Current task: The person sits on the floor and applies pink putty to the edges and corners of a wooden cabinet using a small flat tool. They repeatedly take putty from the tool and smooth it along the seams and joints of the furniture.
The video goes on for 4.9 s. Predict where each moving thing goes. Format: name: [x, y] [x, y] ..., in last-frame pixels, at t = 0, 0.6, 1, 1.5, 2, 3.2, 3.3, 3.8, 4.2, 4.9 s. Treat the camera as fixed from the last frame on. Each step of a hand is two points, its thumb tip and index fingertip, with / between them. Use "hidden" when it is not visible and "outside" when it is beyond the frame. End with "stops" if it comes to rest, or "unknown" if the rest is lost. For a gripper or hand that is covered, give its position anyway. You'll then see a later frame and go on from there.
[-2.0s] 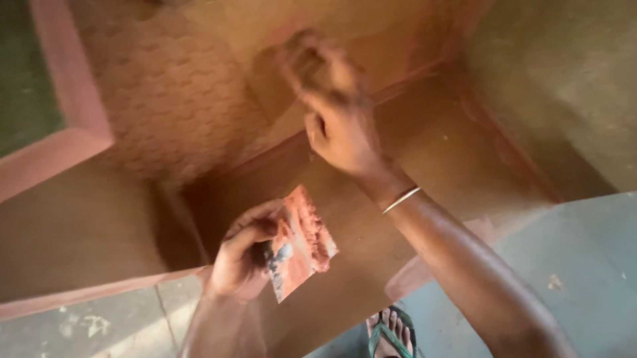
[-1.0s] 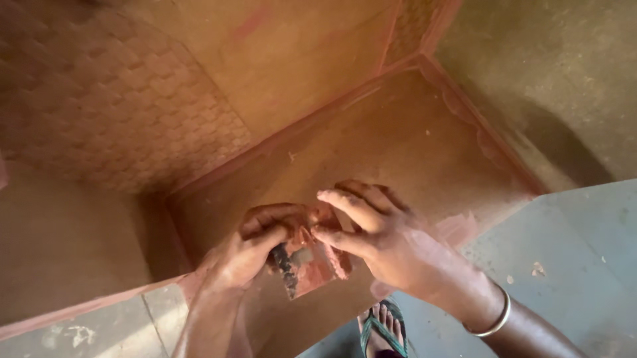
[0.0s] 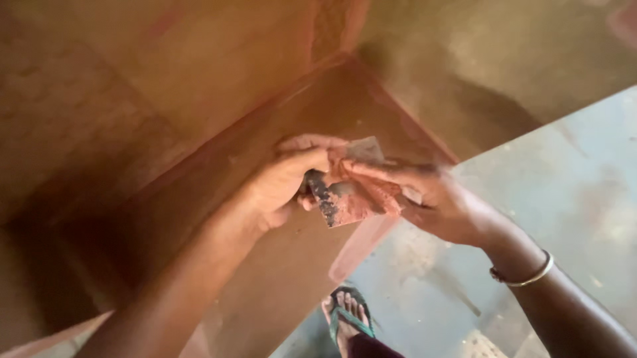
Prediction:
small flat metal putty scraper with pink putty: [353, 186] [484, 214] [633, 235] [567, 178] outside hidden hidden hidden hidden [497, 169]
left hand: [326, 156]/[343, 145] [463, 184]/[485, 181] [621, 182]/outside [570, 152]/[568, 147] outside outside outside outside outside [501, 241]/[492, 221]
right hand: [391, 204]/[358, 162] outside outside outside outside outside outside outside unknown

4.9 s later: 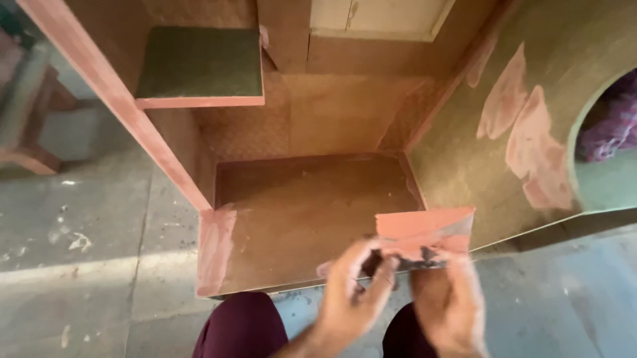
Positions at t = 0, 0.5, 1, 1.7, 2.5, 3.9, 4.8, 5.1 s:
small flat metal putty scraper with pink putty: [426, 237] [329, 243] [281, 251] [264, 195] [261, 205] [272, 207] [254, 207] [253, 208]
left hand: [397, 265]/[397, 248] [309, 257]/[320, 233] [260, 233]/[276, 226] [238, 198]/[252, 185] [238, 206]/[251, 196] [246, 201]/[259, 196] [227, 204]/[243, 194] [227, 203]/[242, 191]
right hand: [465, 256]/[441, 231] [371, 230]/[345, 227] [328, 241]/[293, 228] [291, 123]/[273, 107] [298, 131]/[284, 115] [316, 220]/[301, 208] [283, 169]/[280, 170] [291, 180]/[284, 180]

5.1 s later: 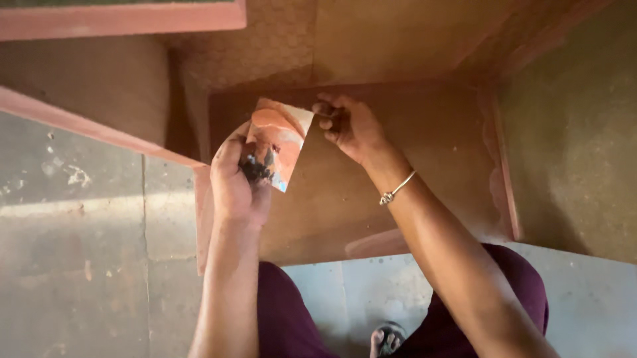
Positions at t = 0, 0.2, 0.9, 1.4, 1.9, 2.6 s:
small flat metal putty scraper with pink putty: [279, 143] [280, 140] [312, 182] [361, 211] [314, 144] [307, 144]
left hand: [237, 136]/[259, 114] [238, 139]/[261, 117] [297, 170]/[324, 148] [335, 175]/[363, 162] [283, 142]/[295, 124] [277, 141]/[295, 110]
right hand: [334, 91]/[322, 89] [330, 76]/[325, 77] [415, 200]/[366, 165] [431, 216]/[400, 172] [423, 152]/[395, 133] [367, 47]/[359, 42]

